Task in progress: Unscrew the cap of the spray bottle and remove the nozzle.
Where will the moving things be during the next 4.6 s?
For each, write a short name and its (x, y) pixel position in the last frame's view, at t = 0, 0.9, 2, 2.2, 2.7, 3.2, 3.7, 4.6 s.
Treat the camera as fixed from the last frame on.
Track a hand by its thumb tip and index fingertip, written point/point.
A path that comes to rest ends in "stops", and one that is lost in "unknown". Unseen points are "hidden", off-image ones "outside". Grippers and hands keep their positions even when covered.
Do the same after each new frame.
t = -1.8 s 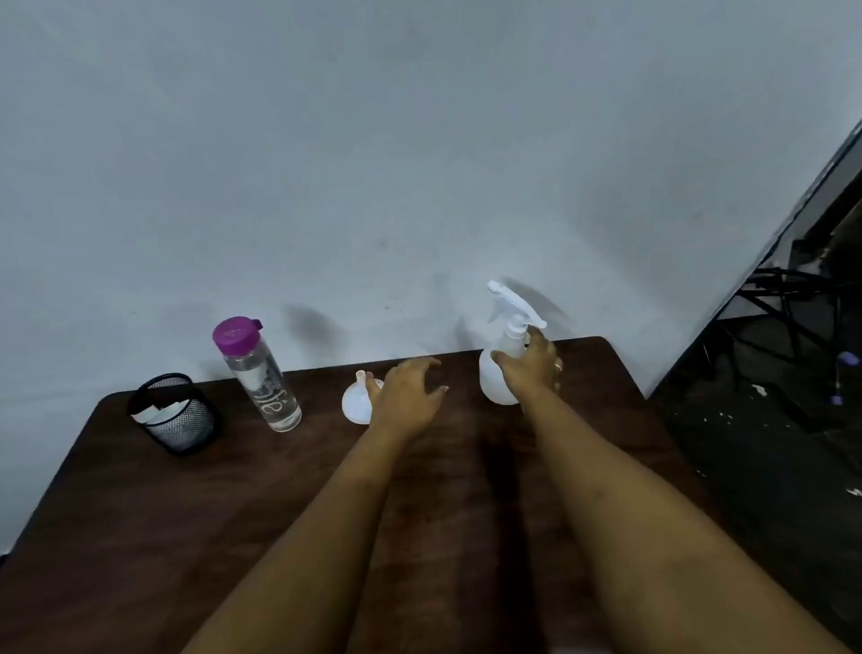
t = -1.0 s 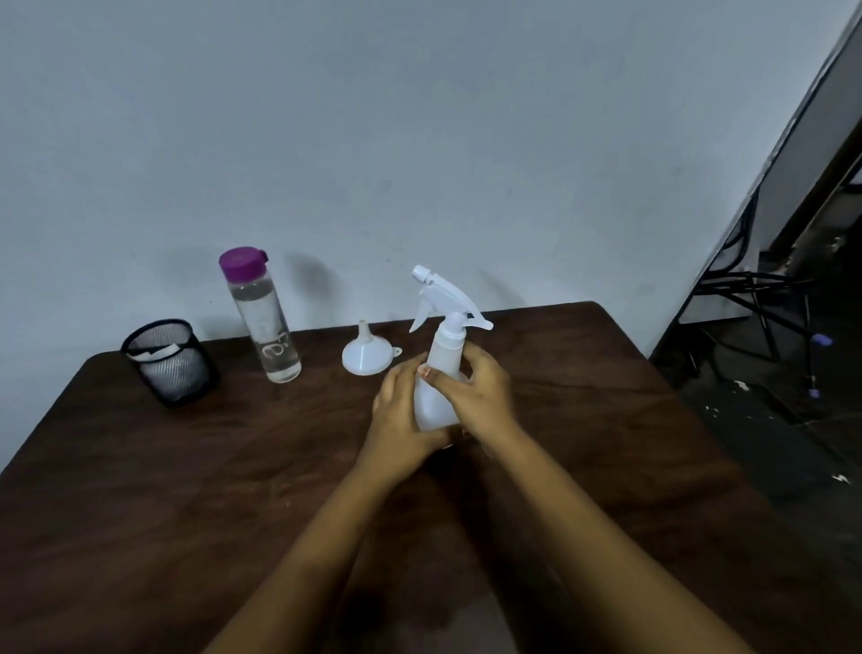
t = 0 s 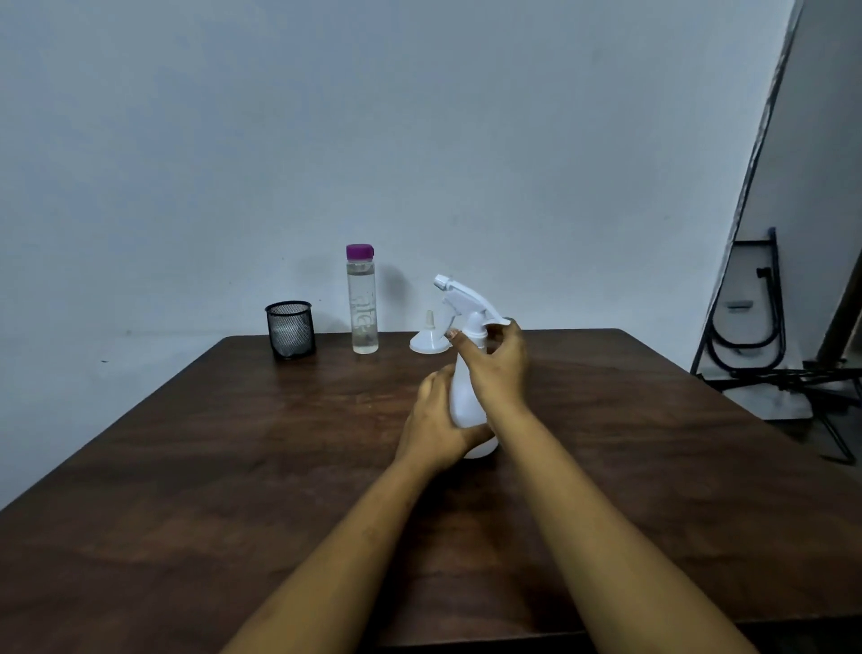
translucent white spray bottle: (471, 402) (477, 393) (475, 394) (475, 392) (474, 394) (473, 392) (474, 388) (474, 382)
white trigger spray nozzle with tube: (470, 303) (470, 301) (470, 299) (471, 301) (464, 298) (463, 297) (497, 166) (588, 238)
left hand: (505, 426)/(462, 362) (494, 412)/(470, 356) (494, 411)/(464, 353) (493, 409)/(468, 352) (495, 409)/(463, 351) (494, 408)/(461, 350) (494, 405)/(459, 351) (490, 401)/(463, 346)
right hand: (448, 328)/(476, 322) (476, 328)/(466, 316) (457, 333)/(476, 312) (462, 324)/(470, 310) (463, 322)/(475, 304) (456, 318)/(467, 308) (495, 195)/(491, 201) (574, 259)/(597, 240)

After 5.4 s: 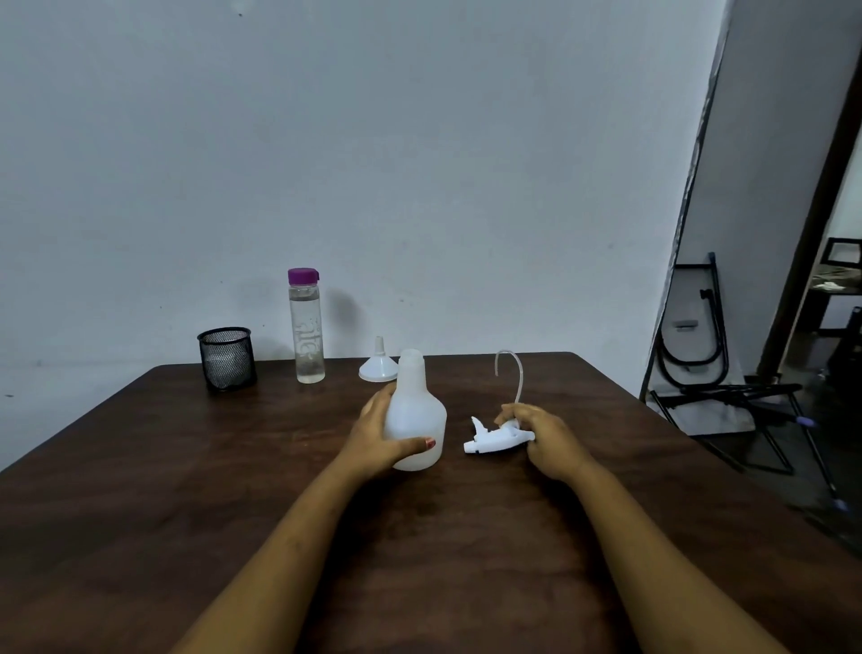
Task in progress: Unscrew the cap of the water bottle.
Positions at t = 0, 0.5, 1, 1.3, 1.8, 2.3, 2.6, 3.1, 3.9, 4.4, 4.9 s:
clear water bottle: (307, 333) (307, 333) (307, 333) (307, 333) (307, 333) (292, 377) (325, 400) (357, 422) (336, 421) stops
purple bottle cap: (303, 276) (303, 276) (303, 276) (303, 276) (302, 277) (285, 300) (323, 300) (357, 329) (328, 326) stops
left hand: (431, 437)/(400, 377) (386, 387)/(370, 366) (216, 365)/(218, 360) (228, 353)/(231, 347) (248, 358)/(251, 350) (252, 287)/(251, 277) (321, 300)/(341, 297) (384, 334)/(352, 319) (367, 344)/(302, 277) (364, 345)/(305, 286) (372, 346)/(291, 284)
right hand: (541, 443)/(497, 425) (514, 386)/(473, 352) (298, 347)/(297, 323) (296, 349)/(324, 328) (290, 344)/(316, 328) (272, 393)/(291, 355) (314, 422)/(312, 381) (331, 449)/(347, 396) (304, 438)/(329, 391) stops

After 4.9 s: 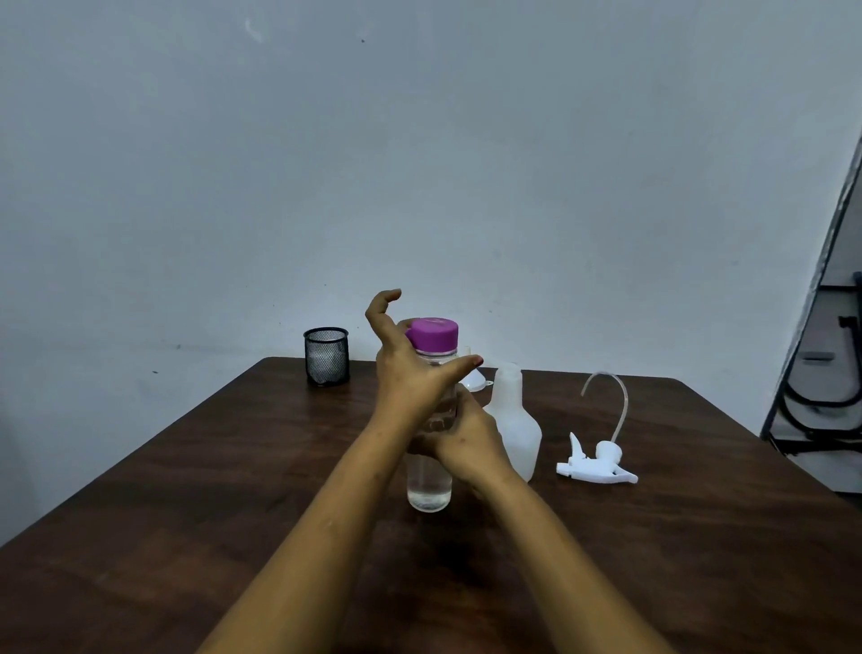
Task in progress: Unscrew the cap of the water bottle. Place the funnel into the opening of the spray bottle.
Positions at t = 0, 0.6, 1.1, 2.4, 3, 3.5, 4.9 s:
clear water bottle: (432, 429) (436, 423) (433, 418) (338, 369) stops
purple bottle cap: (434, 334) (444, 332) (436, 308) (281, 454) stops
white plastic funnel: (474, 379) (474, 379) (474, 379) (474, 379) (474, 379) (474, 372) (531, 323)
left hand: (478, 359)/(405, 292) (456, 337)/(416, 283) (466, 312)/(417, 287) (299, 473)/(287, 423) (401, 440)/(403, 426) (386, 407)/(395, 391) (527, 452)/(487, 393)
right hand: (399, 440)/(428, 395) (402, 442)/(430, 390) (400, 440)/(432, 399) (313, 389)/(346, 354) (423, 374)/(432, 363) (438, 378)/(455, 354) (533, 298)/(532, 323)

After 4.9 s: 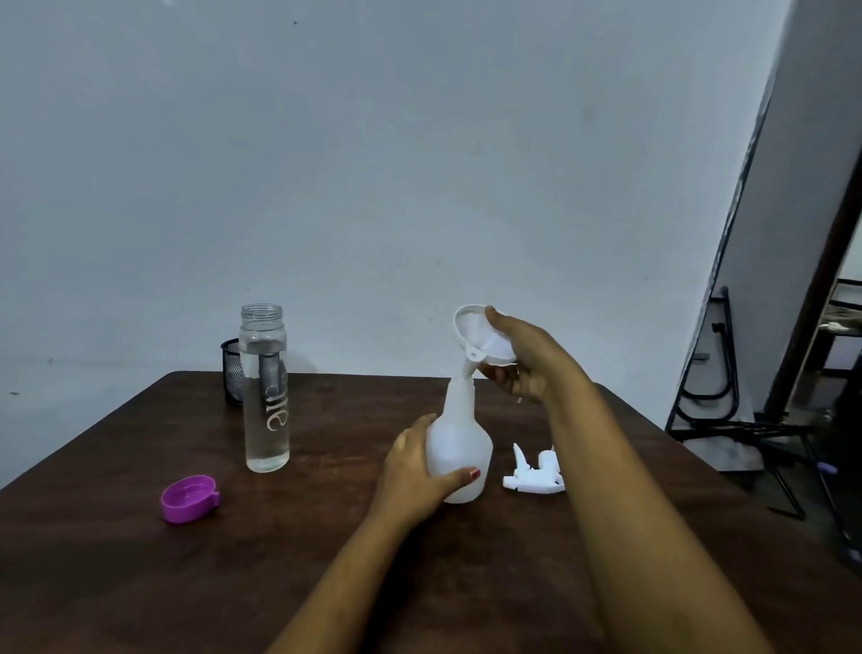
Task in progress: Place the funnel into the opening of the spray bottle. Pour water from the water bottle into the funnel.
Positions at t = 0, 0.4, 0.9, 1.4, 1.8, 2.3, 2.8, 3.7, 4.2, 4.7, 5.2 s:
translucent white spray bottle: (459, 445) (455, 443) (395, 452) (382, 457) (376, 455) (374, 453) (374, 453) (374, 453) (374, 453) (383, 454) (384, 456)
clear water bottle: (265, 388) (265, 388) (265, 388) (265, 388) (265, 388) (270, 385) (265, 284) (503, 301) (468, 336) (491, 332) (484, 337)
white plastic funnel: (482, 337) (458, 350) (381, 355) stops
left hand: (477, 469)/(433, 408) (477, 465)/(435, 412) (411, 479)/(376, 414) (397, 484)/(364, 417) (285, 404)/(263, 384) (291, 392)/(260, 375) (291, 291)/(256, 261) (361, 205)/(344, 232) (394, 418)/(355, 374) (387, 399)/(365, 375) (387, 406)/(361, 366)
right hand: (482, 311)/(481, 336) (468, 327)/(463, 359) (454, 308)/(426, 318) (358, 400)/(386, 353) (361, 401)/(371, 383) (407, 423)/(403, 379) (413, 243)/(413, 217) (460, 283)/(469, 251) (459, 353)/(457, 309) (470, 328)/(451, 278) (468, 331)/(442, 286)

